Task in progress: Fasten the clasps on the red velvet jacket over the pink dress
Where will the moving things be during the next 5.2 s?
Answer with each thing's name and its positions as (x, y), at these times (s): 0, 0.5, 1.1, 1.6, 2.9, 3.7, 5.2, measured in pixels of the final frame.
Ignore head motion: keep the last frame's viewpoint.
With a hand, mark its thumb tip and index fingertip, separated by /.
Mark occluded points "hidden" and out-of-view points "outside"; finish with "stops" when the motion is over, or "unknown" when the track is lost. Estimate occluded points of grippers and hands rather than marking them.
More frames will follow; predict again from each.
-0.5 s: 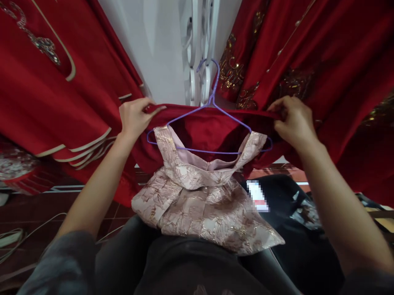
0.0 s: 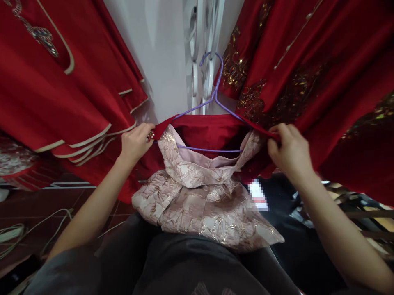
red velvet jacket: (206, 133) (207, 132) (204, 134) (203, 143) (205, 145) (204, 144) (202, 149)
left hand: (152, 136)/(155, 129) (158, 139)/(158, 130) (184, 128)/(181, 127) (203, 151)/(198, 142) (209, 154)/(210, 152) (208, 155)/(207, 154) (207, 157)/(215, 158)
right hand: (272, 139)/(268, 133) (278, 143)/(270, 134) (230, 152)/(229, 151) (221, 160)/(214, 145) (215, 149)/(213, 145) (212, 153)/(213, 146) (223, 168)/(228, 162)

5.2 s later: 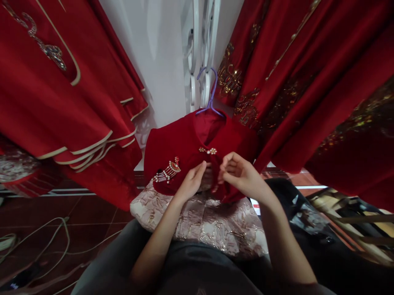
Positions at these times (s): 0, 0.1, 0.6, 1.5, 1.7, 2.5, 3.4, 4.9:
left hand: (205, 162)/(213, 164) (204, 162)/(214, 167) (206, 173)/(206, 171) (183, 163)/(181, 162) (181, 161)/(180, 161) (183, 165)/(181, 161) (176, 186)/(172, 182) (188, 187)/(187, 183)
right hand: (221, 173)/(225, 167) (215, 169)/(220, 165) (206, 187)/(209, 178) (189, 171)/(189, 164) (184, 165)/(182, 159) (186, 161)/(183, 158) (202, 185)/(200, 182) (190, 185)/(188, 181)

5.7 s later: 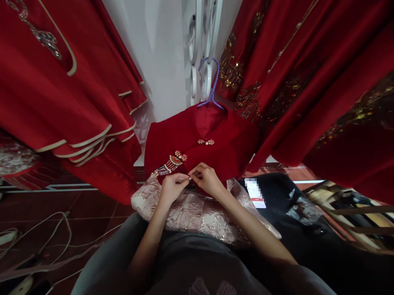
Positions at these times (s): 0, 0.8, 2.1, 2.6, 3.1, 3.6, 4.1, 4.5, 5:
red velvet jacket: (201, 147) (201, 149) (201, 150) (202, 152) (203, 153) (202, 138) (203, 128) (202, 138) (160, 168)
pink brocade dress: (198, 213) (198, 213) (198, 213) (198, 213) (198, 213) (198, 213) (198, 213) (198, 213) (209, 193)
left hand: (188, 180)/(189, 178) (191, 180)/(187, 180) (190, 151)/(192, 154) (207, 143)/(206, 140) (206, 142)/(212, 140) (171, 128)/(160, 105) (159, 122)/(157, 118) unknown
right hand: (192, 176)/(188, 175) (191, 181)/(190, 176) (207, 196)/(203, 194) (211, 188)/(205, 184) (209, 173)/(207, 172) (214, 137)/(230, 128) (233, 129)/(246, 121) (240, 141)/(250, 140) (255, 132)/(251, 124)

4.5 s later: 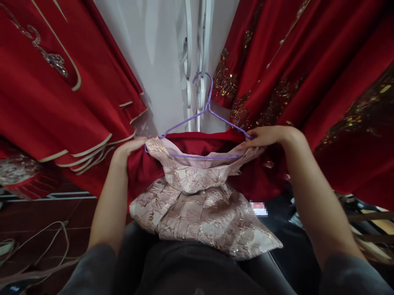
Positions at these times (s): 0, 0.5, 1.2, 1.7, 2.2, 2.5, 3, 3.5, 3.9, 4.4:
red velvet jacket: (198, 146) (158, 176) stops
pink brocade dress: (200, 202) (200, 202) (202, 202) (207, 211) (209, 210) (208, 210) (208, 209) (208, 207) (202, 203) (203, 204)
right hand: (236, 148)/(246, 147) (250, 139)/(246, 131) (257, 141)/(251, 134) (237, 168)/(232, 172) (247, 155)/(243, 155) (263, 153)/(258, 153) (262, 142)/(257, 140) (235, 129)/(235, 135) (239, 130)/(239, 135) (238, 130)/(238, 133)

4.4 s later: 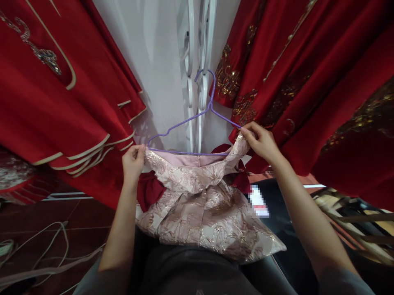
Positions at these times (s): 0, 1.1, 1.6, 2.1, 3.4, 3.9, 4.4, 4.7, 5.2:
red velvet jacket: (150, 188) (150, 188) (150, 184) (183, 145) (204, 142) (205, 143) (199, 147) (195, 156) (195, 156)
pink brocade dress: (204, 206) (203, 207) (203, 207) (203, 207) (198, 225) stops
purple wire hanger: (208, 116) (208, 116) (208, 116) (207, 117) (207, 106) stops
left hand: (144, 146)/(145, 148) (163, 180)/(164, 162) (160, 173)/(160, 167) (163, 120)/(162, 122) (157, 127)/(158, 120) (151, 140)/(149, 128) (175, 144)/(172, 136) (197, 158)/(197, 147) (196, 160)/(192, 154)
right hand: (242, 130)/(242, 134) (240, 130)/(241, 136) (240, 130)/(241, 136) (230, 129)/(235, 141) (261, 132)/(255, 127) (282, 135)/(275, 131) (210, 162)/(213, 151) (206, 168)/(207, 157) (205, 160)/(204, 156)

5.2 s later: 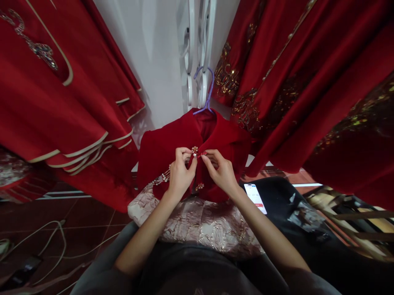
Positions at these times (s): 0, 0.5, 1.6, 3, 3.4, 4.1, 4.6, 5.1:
left hand: (195, 158)/(191, 153) (197, 162)/(200, 157) (203, 158)/(202, 162) (186, 166)/(191, 170) (188, 172)/(185, 171) (177, 168)/(176, 167) (179, 168)/(180, 167) (178, 168)/(179, 166)
right hand: (204, 159)/(203, 155) (205, 157)/(202, 155) (206, 159)/(209, 154) (194, 175)/(197, 168) (190, 182)/(197, 175) (192, 173)/(194, 170) (186, 169)/(184, 166) (185, 168)/(182, 166)

